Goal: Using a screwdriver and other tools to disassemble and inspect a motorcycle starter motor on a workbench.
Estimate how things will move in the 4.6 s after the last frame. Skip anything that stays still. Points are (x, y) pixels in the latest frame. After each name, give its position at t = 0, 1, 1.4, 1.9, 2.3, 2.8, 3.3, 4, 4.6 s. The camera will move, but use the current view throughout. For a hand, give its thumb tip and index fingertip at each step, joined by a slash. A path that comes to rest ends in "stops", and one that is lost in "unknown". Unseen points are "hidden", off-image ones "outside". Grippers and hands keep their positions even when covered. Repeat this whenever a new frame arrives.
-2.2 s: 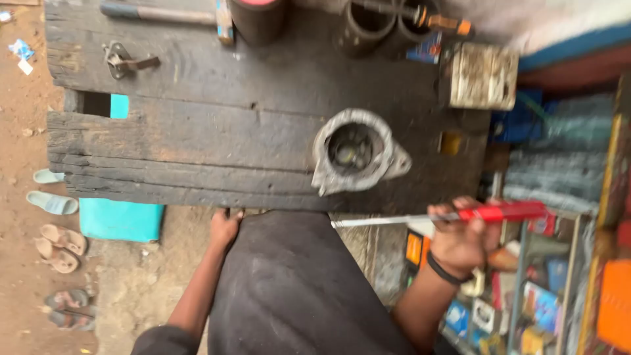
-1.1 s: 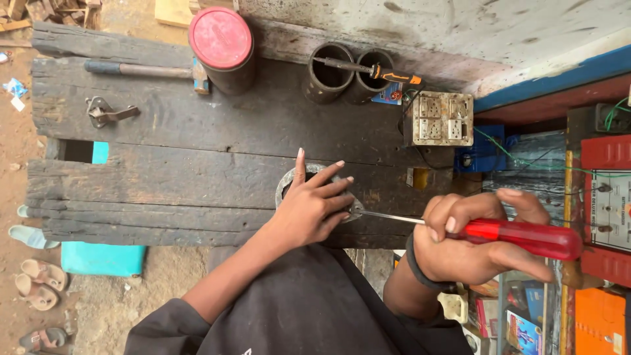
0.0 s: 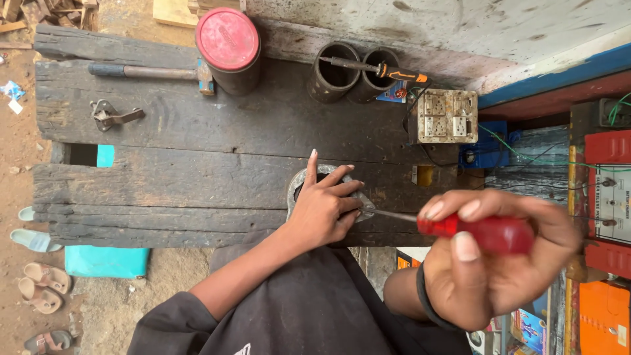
red-handled screwdriver: (434, 224) (445, 241) (444, 237) (416, 244) (461, 232) (425, 227) (415, 199) (428, 243) (442, 276)
left hand: (353, 216)/(357, 207) (343, 233)/(364, 188) (342, 233)/(362, 188) (344, 233)/(366, 188) (344, 231)/(364, 186) (357, 222)/(364, 185) (356, 220)/(363, 185) (355, 221)/(366, 185) (356, 223)/(368, 187)
right hand: (481, 241)/(530, 194) (452, 295)/(444, 273) (461, 276)/(486, 225) (491, 287)/(484, 264) (571, 264)/(552, 242) (506, 239)/(494, 238) (493, 185)/(485, 196) (547, 352)/(497, 299) (424, 260)/(421, 257)

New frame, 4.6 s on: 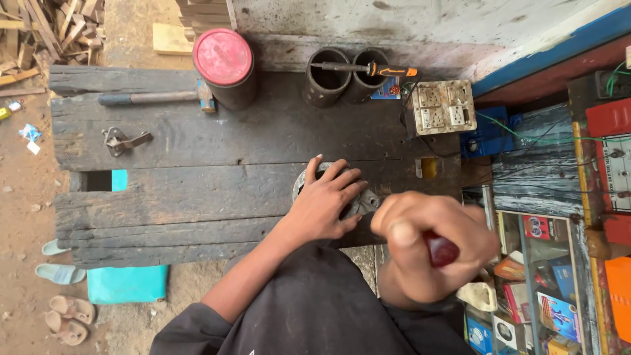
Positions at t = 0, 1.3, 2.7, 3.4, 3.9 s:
red-handled screwdriver: (426, 240) (413, 208) (444, 270) (435, 251) (418, 231)
right hand: (405, 225)/(406, 227) (488, 220)/(465, 200) (485, 231)/(445, 242) (502, 306)/(478, 289) (494, 215)/(459, 222)

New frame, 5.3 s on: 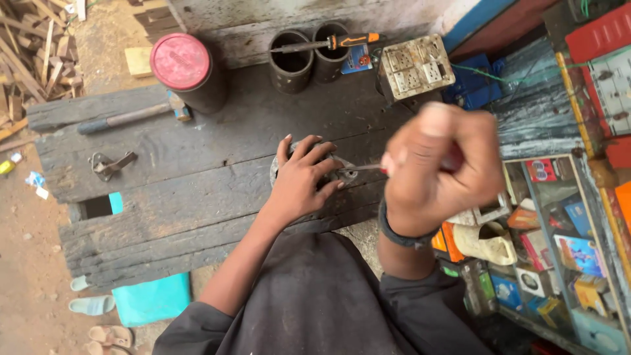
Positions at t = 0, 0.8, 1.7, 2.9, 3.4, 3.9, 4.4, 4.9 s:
red-handled screwdriver: (385, 167) (386, 197) (372, 192) (357, 164) (344, 177) (347, 190) (363, 189) (396, 162)
left hand: (339, 185)/(338, 167) (336, 185)/(338, 171) (325, 174)/(336, 168) (315, 172)/(333, 165) (326, 177)/(339, 168) (321, 171)/(335, 166) (322, 175)/(330, 165) (327, 171)/(333, 161)
right hand: (434, 108)/(425, 135) (493, 179)/(455, 193) (442, 163)/(424, 187) (409, 90)/(393, 128) (389, 223)/(371, 200) (342, 235)/(358, 231) (352, 143)/(347, 154) (391, 232)/(377, 216)

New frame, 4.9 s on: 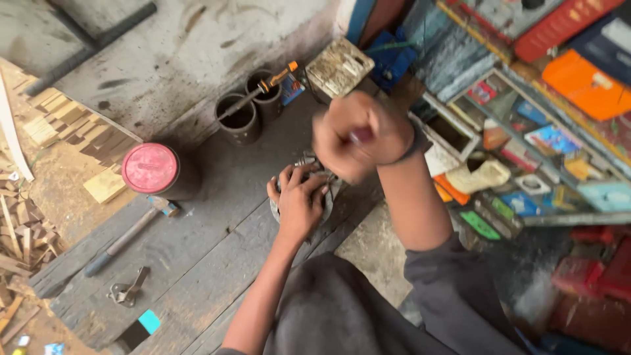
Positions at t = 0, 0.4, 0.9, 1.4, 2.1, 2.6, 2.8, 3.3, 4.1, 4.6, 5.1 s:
red-handled screwdriver: (353, 141) (358, 184) (360, 156) (367, 121) (389, 157) (389, 165) (347, 151) (340, 166) (364, 157) (339, 148) (362, 171)
starter motor with grey metal housing: (301, 199) (308, 197) (305, 199) (307, 196) (307, 191) (309, 187) (306, 189) (308, 192) (309, 188) (306, 184) (309, 189)
left hand: (326, 187)/(327, 176) (329, 185)/(330, 176) (325, 190)/(328, 173) (339, 193)/(335, 171) (339, 179)/(336, 169) (340, 180)/(337, 168) (338, 179)/(333, 168) (335, 182)/(339, 167) (339, 180)/(338, 165) (331, 172)/(331, 166) (339, 172)/(342, 166)
right hand: (377, 190)/(364, 187) (380, 228)/(385, 206) (362, 160)/(354, 168) (347, 120)/(338, 125) (352, 148)/(357, 151) (400, 141)/(376, 151) (354, 139)/(335, 146) (349, 157)/(334, 166) (397, 61)/(380, 125) (318, 130)/(316, 105) (404, 169)/(358, 171)

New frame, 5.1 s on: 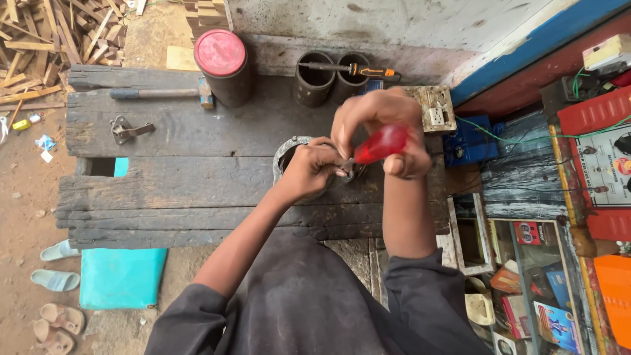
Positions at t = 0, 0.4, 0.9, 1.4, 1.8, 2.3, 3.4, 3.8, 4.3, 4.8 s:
red-handled screwdriver: (365, 155) (370, 138) (372, 142) (372, 142) (375, 141) (379, 127) (454, 155) (398, 185) (316, 250) (302, 194)
starter motor with grey metal housing: (307, 168) (308, 164) (306, 165) (303, 164) (304, 161) (306, 159) (312, 164) (297, 182) stops
thin metal screw: hidden hidden hidden hidden hidden hidden hidden hidden (184, 210) (174, 164)
left hand: (341, 170)/(348, 166) (349, 165)/(339, 159) (341, 170)/(336, 164) (342, 174)/(338, 167) (339, 176)/(348, 172) (343, 179)/(350, 152) (294, 151)/(294, 144) (231, 190)/(236, 184) (249, 199)/(237, 193) (282, 270)/(273, 267)
right hand: (399, 175)/(360, 157) (342, 156)/(349, 147) (340, 164)/(345, 153) (342, 168)/(349, 155) (351, 161)/(356, 147) (355, 155)/(358, 151) (422, 170)/(426, 161) (395, 199)/(394, 191) (329, 251)/(327, 247) (318, 190)/(317, 185)

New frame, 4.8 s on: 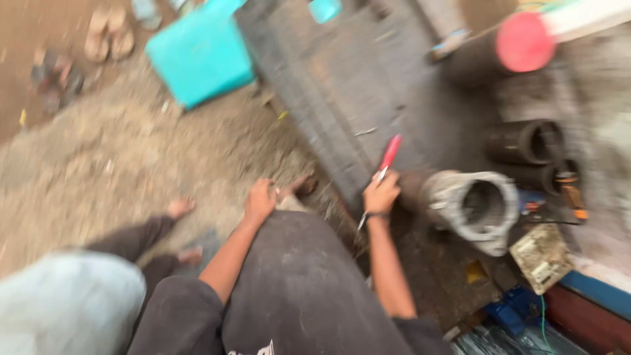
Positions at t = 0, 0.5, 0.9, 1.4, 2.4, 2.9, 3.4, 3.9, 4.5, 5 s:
red-handled screwdriver: (383, 173) (344, 146) (344, 146) (344, 146) (344, 146) (344, 146) (361, 102) outside outside outside
starter motor with grey metal housing: (473, 208) (473, 208) (473, 208) (473, 208) (473, 208) (512, 153) (622, 170) (622, 170) (480, 152) (481, 148)
left hand: (276, 185)/(272, 174) (277, 208)/(275, 204) (275, 199)/(271, 199) (255, 200)/(247, 199) (255, 250)/(249, 240) (422, 180)/(414, 121) (363, 111)/(349, 111) (582, 207)/(608, 195) (518, 119)/(534, 100) (524, 115)/(533, 102)
right hand: (379, 176)/(383, 172) (356, 102)/(362, 81) (315, 202)/(307, 195) (299, 194)/(297, 187) (459, 168)/(462, 153) (495, 203)/(475, 183) (443, 231)/(437, 228) outside unknown

